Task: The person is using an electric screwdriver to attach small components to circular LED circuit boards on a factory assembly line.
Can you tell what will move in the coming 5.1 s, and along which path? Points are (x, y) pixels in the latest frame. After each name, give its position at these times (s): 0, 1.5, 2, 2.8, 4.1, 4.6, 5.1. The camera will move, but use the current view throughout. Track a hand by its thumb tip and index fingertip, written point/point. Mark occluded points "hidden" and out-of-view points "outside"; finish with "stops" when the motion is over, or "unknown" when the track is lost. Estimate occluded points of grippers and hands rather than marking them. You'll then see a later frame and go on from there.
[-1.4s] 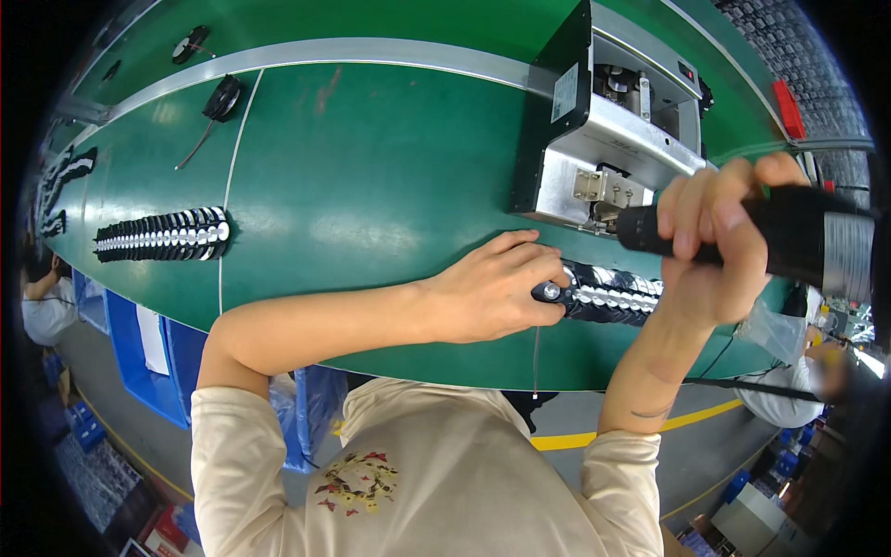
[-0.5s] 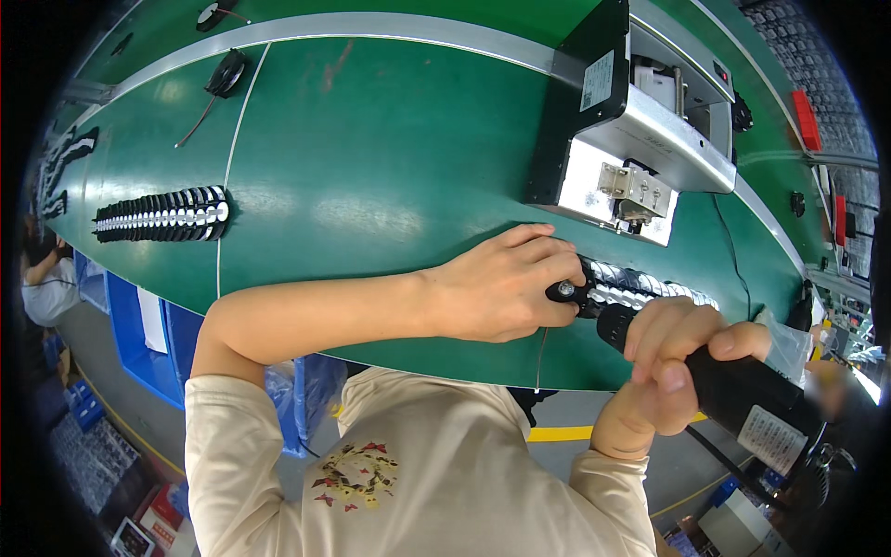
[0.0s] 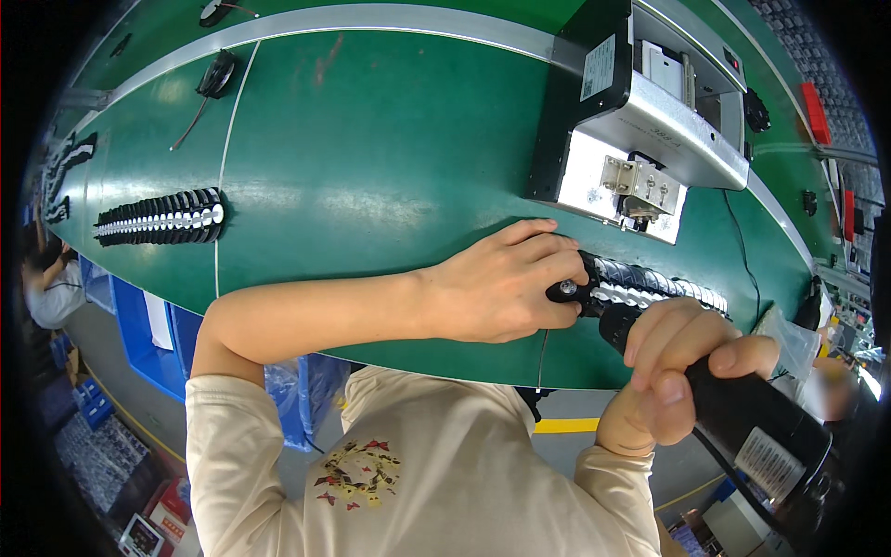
black electric screwdriver: (724, 401) (785, 368) (792, 388) (793, 396) (826, 322) (791, 363) (745, 352)
black module with red wire: (568, 285) (762, 115) stops
black module with red wire: (216, 11) outside (340, 19) (620, 313) (576, 294) (563, 292) (565, 291)
left hand: (555, 320)/(560, 313) (285, 7)/outside (379, 207)/(465, 148) (550, 313)/(579, 310) (549, 313)/(560, 307) (538, 313)/(560, 308) (546, 314)/(560, 308)
right hand: (662, 374)/(727, 356) (749, 352)/(794, 313) (760, 374)/(810, 332) (750, 395)/(805, 350) (809, 309)/(860, 236) (743, 349)/(802, 279) (675, 328)/(734, 287)

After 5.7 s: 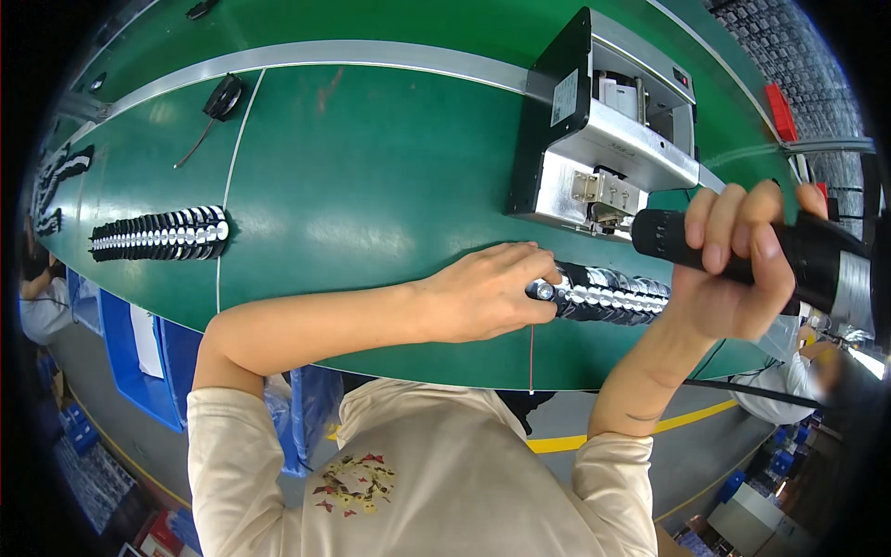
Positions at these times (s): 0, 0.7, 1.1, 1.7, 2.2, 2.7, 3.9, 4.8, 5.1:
black electric screwdriver: (780, 255) (713, 346) (690, 373) (799, 372) (780, 327) (765, 321) (762, 312) (757, 340) (781, 326)
black module with red wire: (542, 287) (543, 288) (547, 291) (573, 328) (670, 97) outside outside stops
black module with red wire: (202, 7) (202, 7) (202, 7) (202, 7) (202, 7) (202, 7) (395, 204) (364, 216) (364, 216)
left hand: (529, 317)/(538, 313) (527, 318)/(543, 311) (528, 324)/(545, 315) (536, 337)/(574, 314) (694, 147)/(725, 83) (459, 3)/outside (353, 220)/(422, 201) (704, 336)/(702, 331) (487, 314)/(493, 305)
right hand: (760, 243)/(797, 182) (671, 341)/(725, 286) (622, 353)/(680, 328) (785, 376)/(828, 332) (756, 321)/(785, 275) (736, 316)/(761, 278) (729, 314)/(753, 259) (719, 337)/(751, 293) (761, 327)/(784, 281)

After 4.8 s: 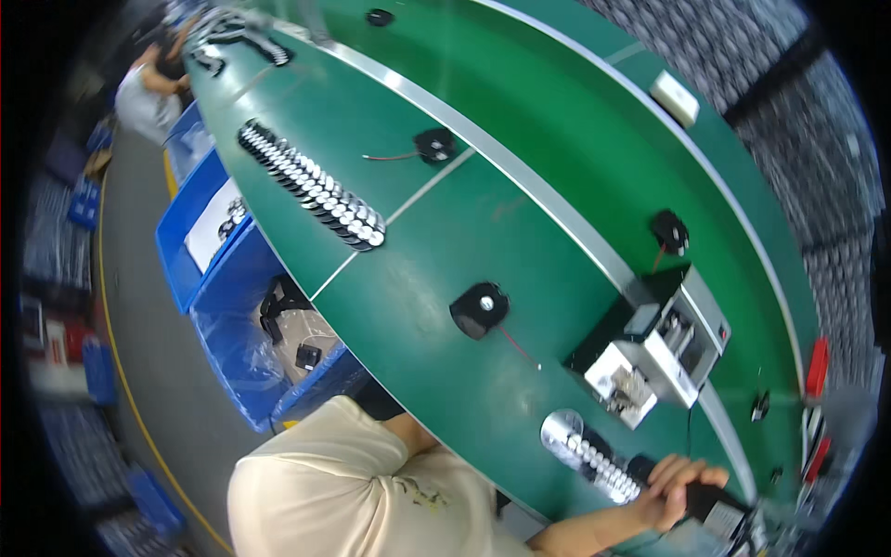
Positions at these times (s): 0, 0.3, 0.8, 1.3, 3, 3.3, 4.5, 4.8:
black electric screwdriver: (700, 501) (720, 501) (712, 466) (718, 474) (709, 503) (714, 491) (736, 421) (724, 449)
black module with red wire: (479, 309) (479, 309) (492, 298) (547, 405) (564, 420) (561, 419) (565, 427) (567, 430)
left hand: (647, 522)/(647, 518) (501, 422)/(506, 419) (492, 340)/(487, 308) (533, 425)/(552, 421) (552, 448)/(566, 443) stops
right hand: (675, 492)/(707, 471) (706, 497)/(734, 472) (689, 456)/(716, 427) (694, 460)/(719, 441) (683, 507)/(712, 463) (683, 510)/(720, 461) (726, 408)/(751, 373) (703, 446)/(739, 413)

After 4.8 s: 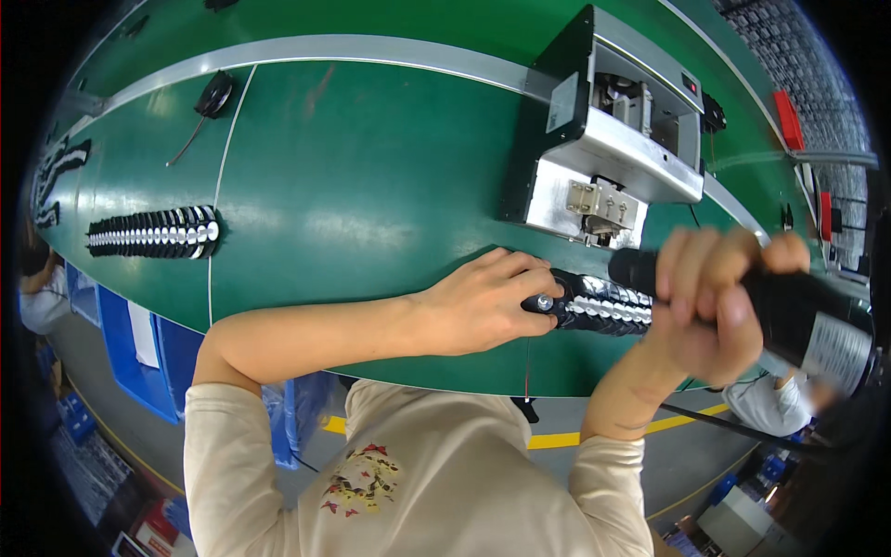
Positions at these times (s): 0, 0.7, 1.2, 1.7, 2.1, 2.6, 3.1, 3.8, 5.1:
black electric screwdriver: (768, 309) (768, 238) (722, 337) (691, 356) (780, 285) (734, 354) (679, 399) (764, 402) (754, 374)
black module with red wire: (542, 301) (539, 301) (539, 301) (540, 300) (537, 301) (542, 300) (545, 302) (438, 327) (607, 15)
black module with red wire: (163, 23) (163, 23) (163, 23) (163, 23) (163, 23) (163, 23) (163, 23) (163, 23) (327, 31)
left hand: (528, 328)/(543, 322) (520, 329)/(544, 322) (522, 330)/(542, 324) (526, 331)/(541, 324) (526, 329)/(544, 322) (526, 328)/(544, 322) (523, 336)/(542, 329) (394, 288)/(448, 254) (332, 49)/outside
right hand: (729, 305)/(776, 233) (720, 221)/(744, 156) (682, 333)/(733, 282) (618, 328)/(671, 294) (737, 270)/(797, 209) (699, 341)/(760, 285) (630, 369)/(684, 354) (737, 407)/(812, 350) (746, 402)/(779, 291)

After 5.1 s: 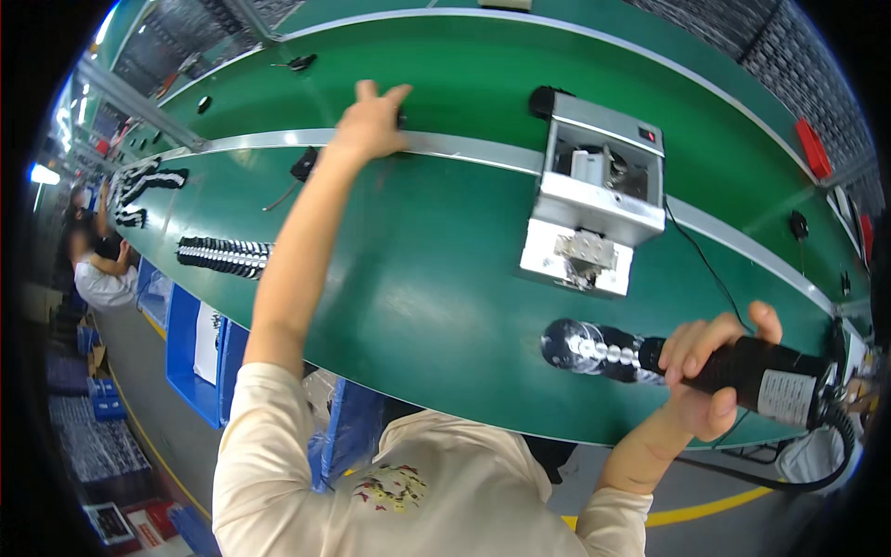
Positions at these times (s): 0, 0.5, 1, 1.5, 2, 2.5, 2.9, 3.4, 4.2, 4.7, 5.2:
black electric screwdriver: (738, 373) (741, 366) (740, 374) (741, 302) (706, 227) (661, 317) (643, 329) (705, 244) (638, 368) (627, 362) (737, 384)
black module with red wire: (397, 123) (542, 337) (570, 338) (556, 335) (531, 329) (533, 331) (538, 334) (538, 332) (546, 338) (543, 333) (463, 190)
left hand: (399, 139)/(397, 94) (520, 363)/(534, 351) (540, 365)/(568, 363) (555, 370)/(563, 362) (535, 367)/(542, 363) (529, 369)/(544, 367) (535, 372)/(544, 367) (534, 368)/(546, 364) (536, 372)/(546, 367) (526, 373)/(542, 363) (453, 217)/(479, 184)
right hand: (726, 397)/(758, 290) (714, 396)/(748, 283) (711, 409)/(750, 311) (730, 308)/(753, 202) (665, 212)/(684, 146) (627, 320)/(680, 262) (586, 323)/(633, 292) (694, 233)/(718, 157) (601, 358)/(662, 326) (589, 357)/(646, 313) (695, 391)/(770, 317)

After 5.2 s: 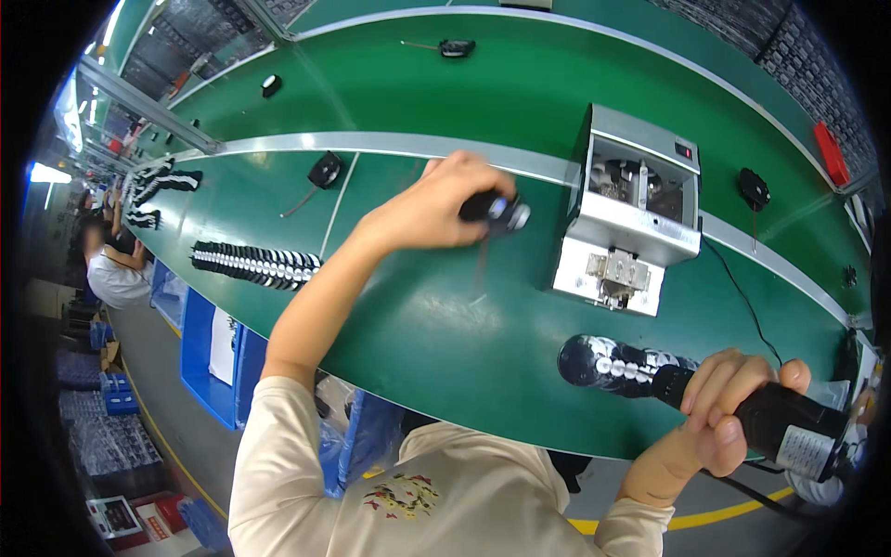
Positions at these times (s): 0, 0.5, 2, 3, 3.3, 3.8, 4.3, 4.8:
black electric screwdriver: (759, 415) (753, 404) (748, 393) (752, 336) (744, 273) (712, 349) (678, 368) (747, 305)
black module with red wire: (491, 209) (639, 122) (639, 122) (639, 122) (639, 122) hidden hidden hidden
black module with red wire: (455, 49) hidden (553, 356) (574, 354) (559, 350) stops
left hand: (475, 228)/(502, 193) (486, 51)/(464, 28) (530, 373)/(551, 365) (565, 385)/(581, 377) (557, 385)/(573, 378) stops
right hand: (719, 420)/(796, 349) (701, 399)/(759, 344) (699, 394)/(754, 315) (733, 333)/(789, 238) (713, 257)/(744, 174) (678, 353)/(722, 268) (623, 357)/(672, 323) (726, 297)/(769, 213)

